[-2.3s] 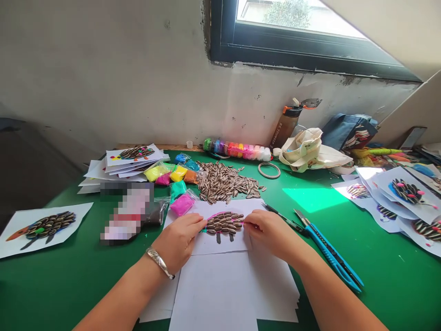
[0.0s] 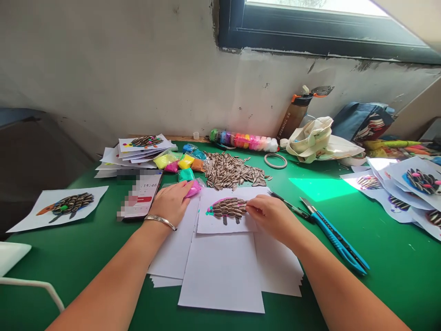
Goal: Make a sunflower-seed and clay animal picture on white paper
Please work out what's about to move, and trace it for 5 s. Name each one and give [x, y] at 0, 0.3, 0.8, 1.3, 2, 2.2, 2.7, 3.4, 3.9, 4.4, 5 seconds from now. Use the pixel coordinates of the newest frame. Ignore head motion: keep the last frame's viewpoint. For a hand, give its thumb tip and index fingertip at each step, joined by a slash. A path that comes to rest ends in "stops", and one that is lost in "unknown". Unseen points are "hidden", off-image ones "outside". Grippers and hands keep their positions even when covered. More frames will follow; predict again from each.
bag of teal clay: [186, 175] [186, 175] [186, 175] [186, 175] [186, 175] [191, 173] [196, 173] [186, 161] [184, 156] [211, 162] [218, 192]
bag of bright pink clay: [193, 188] [194, 183] [198, 190] [201, 193] [201, 193] [201, 193] [201, 193] [201, 193] [201, 193] [201, 193] hidden
left hand: [186, 196]/[193, 183] [187, 191]/[191, 178] [197, 195]/[197, 185] [178, 189]/[182, 181] [189, 182]/[186, 185] [192, 179]/[186, 176] [195, 180]/[193, 167] [188, 170]/[183, 155] [187, 162]/[178, 152] [215, 171]/[205, 157] [224, 192]/[218, 181]
right hand: [251, 208]/[254, 219] [249, 206]/[251, 216] [249, 205]/[249, 214] [250, 203]/[248, 212] [250, 205]/[249, 215] [248, 205]/[247, 215] [248, 205]/[245, 212] [251, 201]/[248, 207] [248, 206]/[245, 213] [244, 203]/[241, 204] [228, 196]/[238, 207]

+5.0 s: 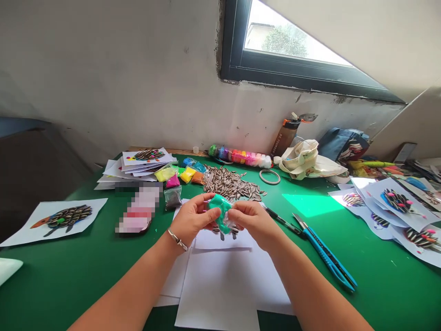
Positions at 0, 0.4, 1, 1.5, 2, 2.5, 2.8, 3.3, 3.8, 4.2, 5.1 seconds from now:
bag of teal clay: [220, 210] [224, 209] [218, 200] [217, 202] [219, 204] [220, 206] stops
left hand: [225, 209]/[218, 196] [228, 209]/[218, 200] [221, 202]/[209, 193] [223, 206]/[209, 197] [224, 210]/[211, 200] [226, 211]/[214, 203] stops
right hand: [228, 212]/[237, 223] [233, 207]/[244, 222] [237, 208]/[234, 209] [236, 211]/[235, 213] [236, 210]/[235, 205] [237, 211]/[239, 218] [232, 216]/[228, 206] [233, 213]/[232, 219] [228, 221]/[221, 210] [230, 221]/[226, 223] [233, 224]/[238, 227]

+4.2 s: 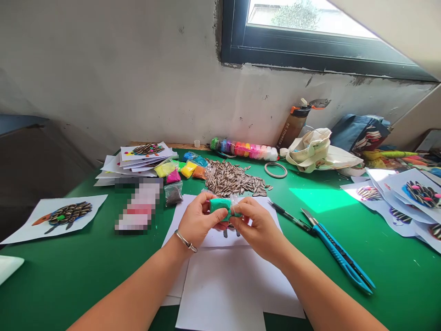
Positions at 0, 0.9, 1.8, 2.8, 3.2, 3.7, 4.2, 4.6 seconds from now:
bag of teal clay: [221, 206] [221, 205] [194, 185] [188, 186] stops
small teal clay ball: hidden hidden hidden [242, 197] [237, 205] [231, 216] [225, 211] hidden
left hand: [232, 210]/[218, 201] [229, 208]/[216, 200] [198, 184]/[188, 181] [192, 186]/[190, 178] [237, 213]/[239, 214] [234, 211]/[233, 216] [227, 206]/[224, 212] [217, 198]/[215, 203]
right hand: [233, 218]/[228, 221] [236, 221]/[241, 224] [250, 199]/[254, 203] [240, 206]/[243, 205] [233, 216]/[226, 224] [232, 221]/[226, 221] [226, 215]/[220, 213] [214, 203]/[212, 198]

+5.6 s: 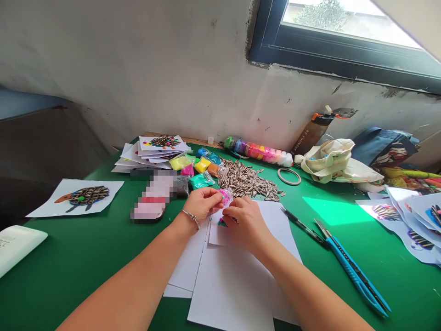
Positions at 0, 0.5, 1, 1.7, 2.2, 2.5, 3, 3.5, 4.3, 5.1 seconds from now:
left hand: [231, 194]/[222, 196] [230, 195]/[222, 198] [229, 196]/[222, 198] [229, 196]/[222, 198] [229, 196]/[222, 198] [229, 196]/[222, 198] [230, 196]/[222, 198] [239, 199]/[230, 205] [249, 210]/[240, 215] [242, 204]/[233, 204]
right hand: [225, 216]/[225, 222] [221, 216]/[221, 222] [223, 217]/[222, 222] [224, 215]/[219, 220] [228, 218]/[217, 226] [226, 221]/[216, 226] [227, 222]/[219, 226] [244, 209]/[238, 201] [244, 215]/[239, 219] [261, 202]/[252, 195]

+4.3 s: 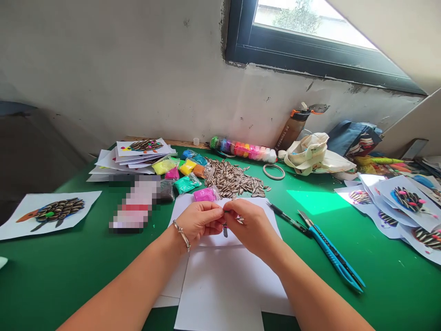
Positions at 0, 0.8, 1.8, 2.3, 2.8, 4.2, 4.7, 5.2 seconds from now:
left hand: [230, 210]/[224, 215] [225, 204]/[217, 205] [223, 200]/[213, 210] [225, 202]/[217, 210] [227, 206]/[218, 211] [214, 188]/[214, 194] [197, 191]/[227, 193] [206, 193]/[239, 195]
right hand: [229, 215]/[224, 219] [244, 200]/[235, 194] [241, 202]/[246, 209] [240, 203]/[239, 209] [242, 202]/[236, 201] [241, 201]/[231, 198] [197, 228]/[198, 198] [198, 230]/[211, 186]

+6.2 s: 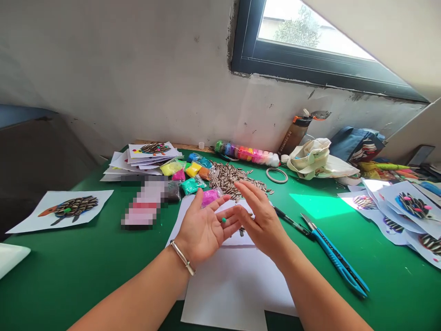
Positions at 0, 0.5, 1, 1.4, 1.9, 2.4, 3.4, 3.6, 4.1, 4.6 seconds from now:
small teal clay ball: [224, 221] hidden hidden hidden [247, 219] [247, 218] stops
left hand: [208, 189]/[230, 196] [208, 188]/[231, 192] [197, 177]/[214, 186] [210, 181]/[218, 191] [212, 183]/[218, 193] [214, 187]/[217, 194] [215, 187]/[216, 194] [210, 184]/[211, 190] [213, 199]/[216, 198] [216, 216]/[219, 223]
right hand: [236, 209]/[231, 190] [227, 219]/[223, 228] [251, 208]/[244, 210] [251, 213]/[241, 217] [253, 212]/[244, 218] [254, 213]/[245, 219] [253, 214]/[245, 221] [254, 212]/[245, 217] [254, 209]/[243, 212] [254, 208]/[243, 211]

